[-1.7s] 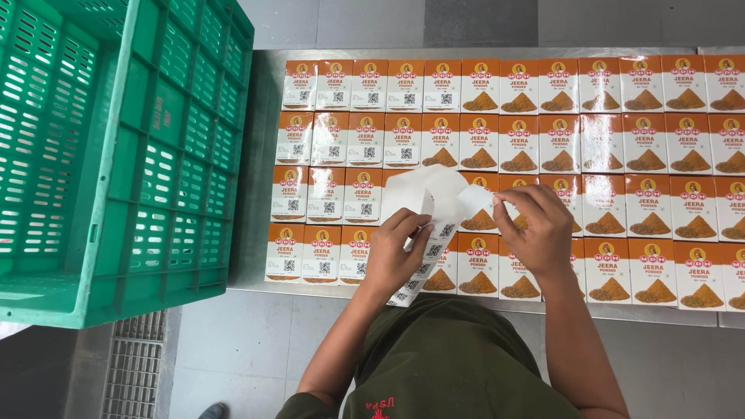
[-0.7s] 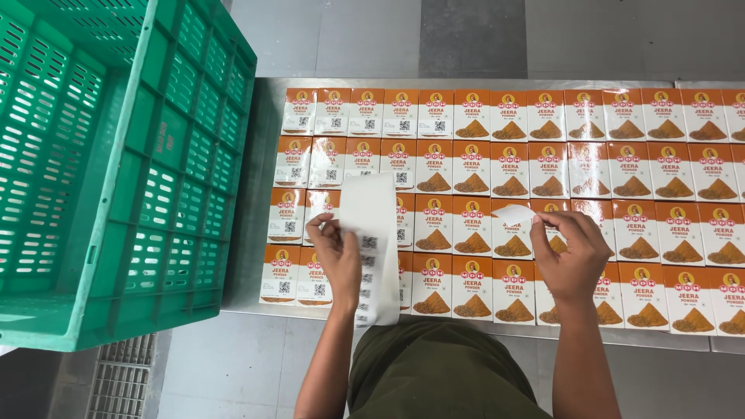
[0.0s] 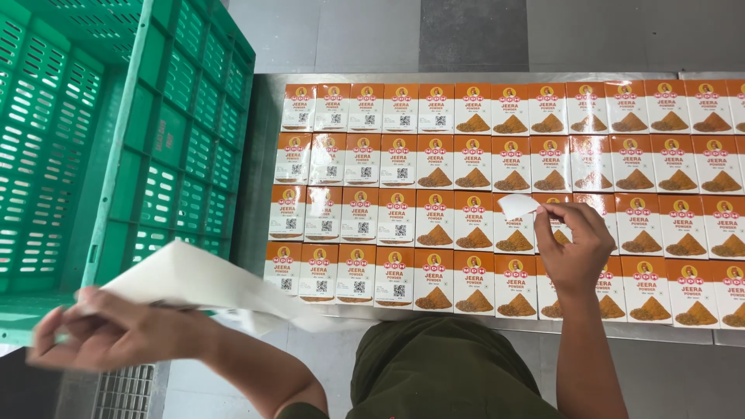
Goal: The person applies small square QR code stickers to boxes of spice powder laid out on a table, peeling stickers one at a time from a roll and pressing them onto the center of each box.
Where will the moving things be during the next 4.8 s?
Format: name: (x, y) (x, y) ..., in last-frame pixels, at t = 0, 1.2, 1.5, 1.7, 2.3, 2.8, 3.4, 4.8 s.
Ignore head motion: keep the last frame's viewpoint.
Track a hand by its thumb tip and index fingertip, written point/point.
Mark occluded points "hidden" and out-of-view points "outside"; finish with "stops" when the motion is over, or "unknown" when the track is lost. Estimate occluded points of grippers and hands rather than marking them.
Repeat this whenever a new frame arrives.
white strip of QR code stickers: (204, 282) (355, 289) (354, 289) (355, 290) (351, 284) (351, 284) (349, 273) (389, 253)
white QR code sticker: (518, 206) (446, 241) (446, 239) (445, 242) (437, 234) (439, 235) (442, 218) (435, 167)
left hand: (76, 295)/(63, 311) (439, 239)/(439, 241) (441, 242)/(441, 246) (440, 244)/(438, 245) (429, 237)/(427, 239) (427, 240)/(427, 242) (421, 223)/(416, 223) (417, 171)/(414, 173)
right hand: (542, 209)/(546, 207) (455, 244)/(459, 243) (450, 249)/(453, 248) (448, 253)/(451, 251) (471, 236)/(466, 231) (460, 240)/(452, 238) (467, 223)/(467, 219) (452, 168)/(454, 169)

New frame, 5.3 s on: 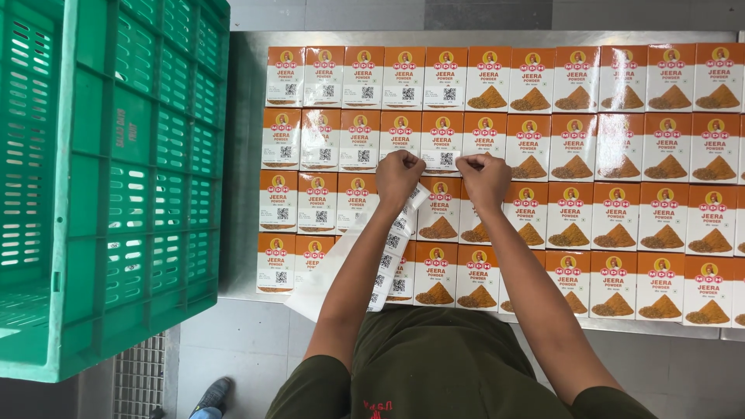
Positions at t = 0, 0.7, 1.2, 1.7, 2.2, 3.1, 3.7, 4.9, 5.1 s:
white strip of QR code stickers: (391, 249) (391, 249) (390, 249) (393, 249) (395, 248) (392, 256) (411, 278) (390, 262) (391, 259)
white QR code sticker: (440, 159) (439, 158) (440, 158) (441, 160) (439, 162) (445, 174) stops
white QR code sticker: hidden hidden hidden hidden hidden hidden (430, 243) (429, 261) (432, 261)
left hand: (422, 164)/(417, 165) (424, 163)/(418, 166) (422, 163)/(413, 168) (423, 163)/(413, 168) (427, 158)/(413, 169) (420, 168)/(409, 177) (424, 195)/(422, 205) (431, 272)/(429, 263) (429, 272)/(429, 266)
right hand: (459, 161)/(462, 160) (456, 158)/(460, 159) (457, 159)/(464, 162) (458, 159)/(466, 165) (443, 155)/(465, 170) (455, 186)/(461, 185) (438, 251)/(446, 234) (440, 277)/(442, 269) (441, 279)/(442, 270)

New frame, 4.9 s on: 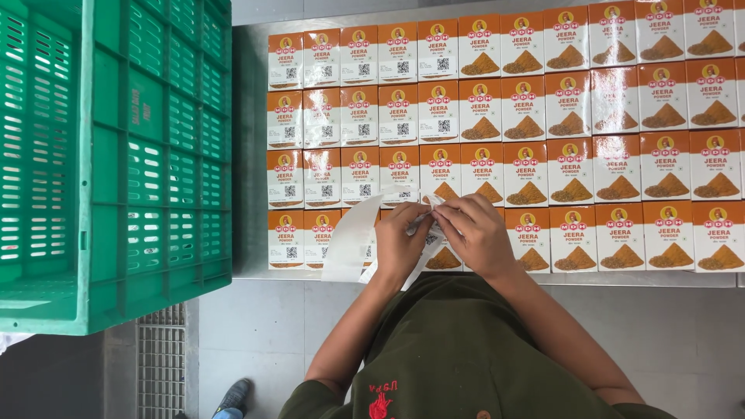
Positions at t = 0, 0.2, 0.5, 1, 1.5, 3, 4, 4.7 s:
white strip of QR code stickers: (390, 207) (390, 204) (391, 204) (395, 201) (401, 195) (358, 221) (402, 269) (405, 267)
white QR code sticker: (427, 204) (430, 202) (431, 203) (433, 203) (446, 200) (484, 186) (448, 210) (441, 207)
left hand: (430, 217)/(428, 208) (428, 216)/(428, 210) (429, 218)/(429, 211) (434, 218)/(432, 210) (435, 216)/(428, 210) (390, 207)/(392, 198) (444, 210)/(443, 217) (434, 213)/(431, 214)
right hand: (438, 215)/(439, 207) (440, 217)/(440, 208) (441, 220)/(440, 210) (446, 214)/(444, 209) (464, 198)/(465, 194) (504, 180)/(509, 178) (452, 217)/(457, 215) (465, 204)/(454, 203)

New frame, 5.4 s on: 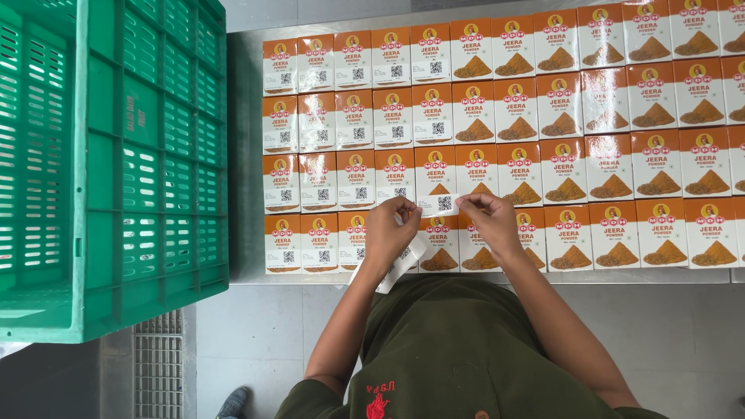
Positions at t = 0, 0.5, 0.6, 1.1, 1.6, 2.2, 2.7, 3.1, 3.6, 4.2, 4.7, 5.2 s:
white strip of QR code stickers: (403, 261) (404, 253) (404, 253) (404, 247) (404, 246) (404, 247) (405, 247) (405, 247) (405, 246) (405, 249) (407, 246) (403, 242)
white QR code sticker: (438, 205) (436, 197) (436, 196) stops
left hand: (418, 211)/(415, 213) (419, 202)/(414, 206) (418, 200)/(413, 204) (418, 198)/(414, 203) (418, 196)/(413, 201) (418, 197)/(413, 201) (419, 197)/(413, 201) (419, 197)/(412, 201) (417, 196)/(414, 193) (419, 194)/(417, 191) (419, 196)/(417, 192) (409, 188)/(406, 182)
right hand: (459, 204)/(456, 204) (455, 194)/(458, 196) (454, 193)/(456, 195) (453, 190)/(456, 193) (452, 189)/(456, 193) (451, 189)/(455, 192) (449, 190)/(455, 193) (448, 190)/(454, 194) (448, 190)/(457, 197) (417, 221)/(420, 189) (434, 214)/(448, 179) (452, 207)/(458, 211)

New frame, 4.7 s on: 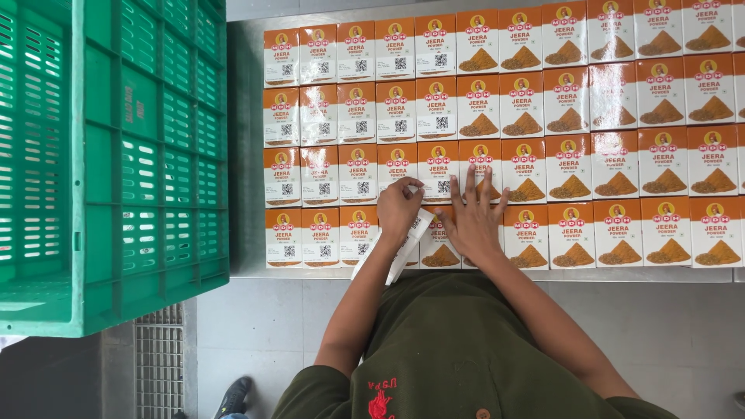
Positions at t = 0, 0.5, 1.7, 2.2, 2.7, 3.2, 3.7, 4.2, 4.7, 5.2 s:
white strip of QR code stickers: (409, 242) (405, 238) (418, 227) (424, 232) (424, 233) (424, 233) (423, 234) (425, 231) (425, 230) (413, 226)
white QR code sticker: hidden hidden (428, 183) (427, 192) (430, 192) (431, 190) (430, 192) (433, 193) (446, 189) (478, 170)
left hand: (422, 191)/(419, 187) (411, 183)/(409, 178) (414, 201)/(408, 200) (423, 208)/(421, 200) (422, 212)/(425, 207) (422, 212)/(424, 205) (423, 214)/(425, 208) (426, 211)/(426, 207) (426, 209)/(423, 204) (412, 205)/(409, 203)
right hand: (437, 210)/(452, 175) (455, 204)/(461, 207) (457, 186)/(470, 178) (433, 210)/(434, 201) (435, 216)/(435, 205) (434, 214)/(435, 205) (435, 218)/(436, 206) (442, 207)/(443, 200) (464, 185)/(468, 181) (503, 162)/(505, 160)

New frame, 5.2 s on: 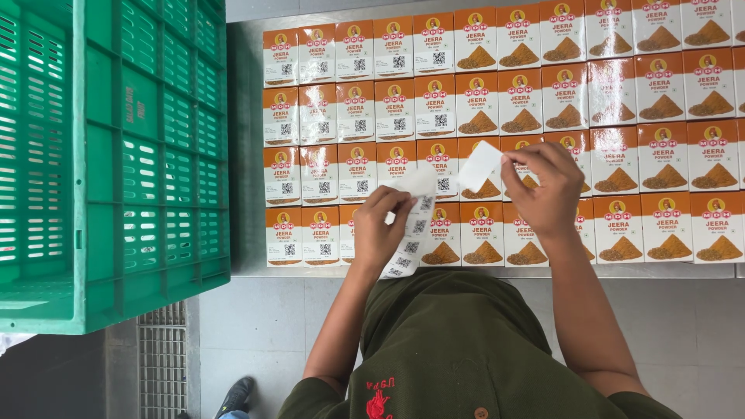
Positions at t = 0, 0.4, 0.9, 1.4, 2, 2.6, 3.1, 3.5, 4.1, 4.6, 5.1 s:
white strip of QR code stickers: (414, 223) (364, 224) (367, 262) (401, 259) stops
white QR code sticker: (480, 166) (501, 157) (468, 187) (427, 206) (430, 197) (431, 199) (432, 201) (436, 200) (436, 209) (437, 220) (437, 221)
left hand: (414, 202)/(411, 200) (344, 192)/(340, 182) (391, 209)/(391, 206) (422, 206)/(425, 204) (419, 200)/(419, 204) (420, 202)/(419, 206) (422, 204)/(420, 208) (418, 207)/(414, 209) (417, 212)/(412, 213) (419, 222)/(413, 224) (420, 225)/(413, 226)
right hand: (505, 158)/(507, 156) (520, 156)/(523, 152) (475, 182)/(476, 177) (433, 214)/(438, 212) (460, 197)/(451, 197) (456, 198)/(444, 199) (455, 201)/(444, 200) (460, 199)/(457, 200) (455, 208)/(458, 208) (455, 221)/(458, 220) (456, 222)/(460, 223)

